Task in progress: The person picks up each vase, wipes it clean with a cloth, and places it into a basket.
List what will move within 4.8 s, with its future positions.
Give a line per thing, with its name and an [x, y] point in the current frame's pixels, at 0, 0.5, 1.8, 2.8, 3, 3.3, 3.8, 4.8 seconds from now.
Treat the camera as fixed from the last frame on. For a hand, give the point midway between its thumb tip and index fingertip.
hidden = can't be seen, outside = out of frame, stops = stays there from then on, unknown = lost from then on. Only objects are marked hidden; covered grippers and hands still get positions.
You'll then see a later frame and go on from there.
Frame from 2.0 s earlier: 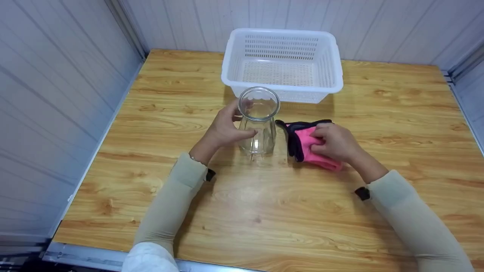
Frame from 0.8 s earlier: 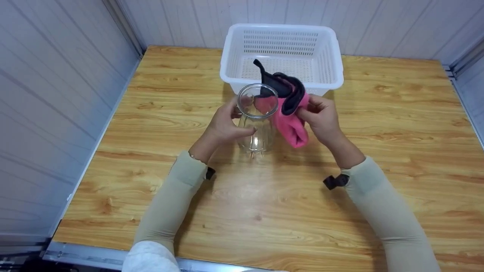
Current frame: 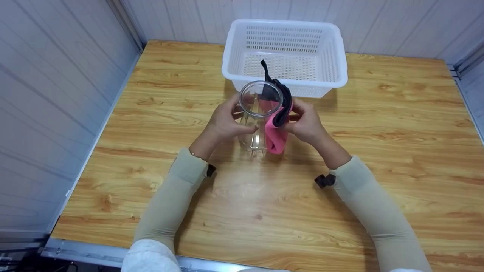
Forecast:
pink and black cloth: [278, 115] [276, 124] [279, 127] [277, 122] [278, 120] [277, 125] [279, 132] [279, 132]
right hand: [275, 114] [272, 125] [272, 119] [276, 111] [275, 108] [271, 115] [270, 125] [269, 122]

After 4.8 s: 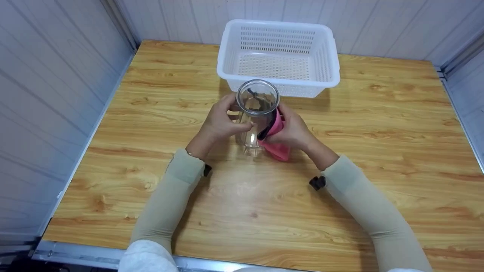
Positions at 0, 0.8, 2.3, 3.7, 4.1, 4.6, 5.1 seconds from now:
pink and black cloth: [274, 131] [275, 118] [275, 119] [275, 118] [273, 121] [275, 128] [278, 121]
right hand: [264, 121] [267, 107] [264, 113] [266, 111] [263, 115] [264, 126] [268, 116]

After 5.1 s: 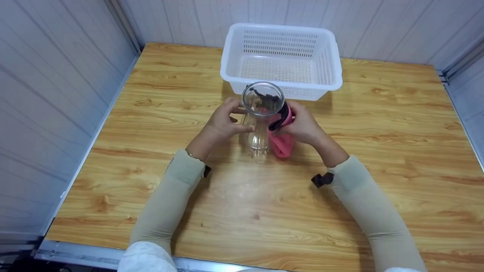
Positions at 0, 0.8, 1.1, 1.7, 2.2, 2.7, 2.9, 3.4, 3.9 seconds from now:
right hand: [271, 119] [271, 130] [271, 127] [271, 115] [270, 130] [273, 119] [272, 109] [268, 125] [269, 125]

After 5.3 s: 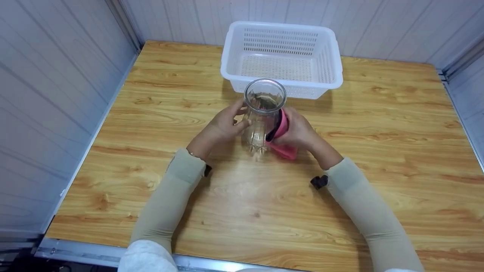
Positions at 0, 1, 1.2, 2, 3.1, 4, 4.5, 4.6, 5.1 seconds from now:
pink and black cloth: [280, 129] [282, 117] [282, 116] [281, 126] [283, 122] [284, 127] [283, 123] [283, 122] [284, 117]
right hand: [271, 127] [271, 108] [271, 108] [270, 123] [271, 118] [275, 124] [275, 118] [274, 115] [275, 108]

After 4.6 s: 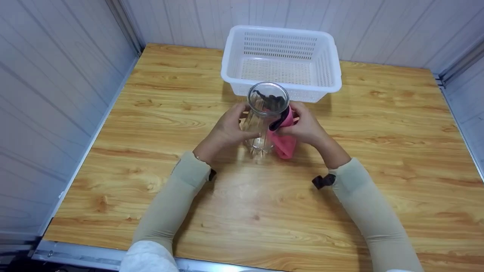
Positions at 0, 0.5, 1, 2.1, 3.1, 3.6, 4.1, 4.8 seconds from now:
right hand: [274, 118] [275, 111] [275, 119] [278, 114] [278, 128] [280, 122] [278, 112] [277, 126]

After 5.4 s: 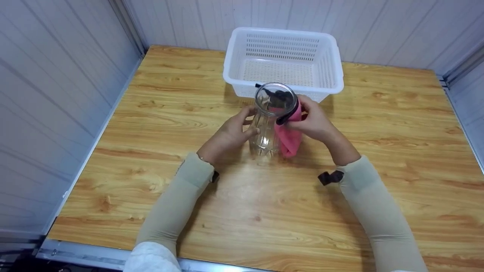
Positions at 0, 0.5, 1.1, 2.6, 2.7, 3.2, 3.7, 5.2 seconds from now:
pink and black cloth: [288, 121] [287, 125] [287, 134] [288, 122] [288, 122] [290, 128] stops
right hand: [282, 112] [278, 118] [277, 131] [279, 113] [279, 113] [280, 122] [280, 130] [279, 122]

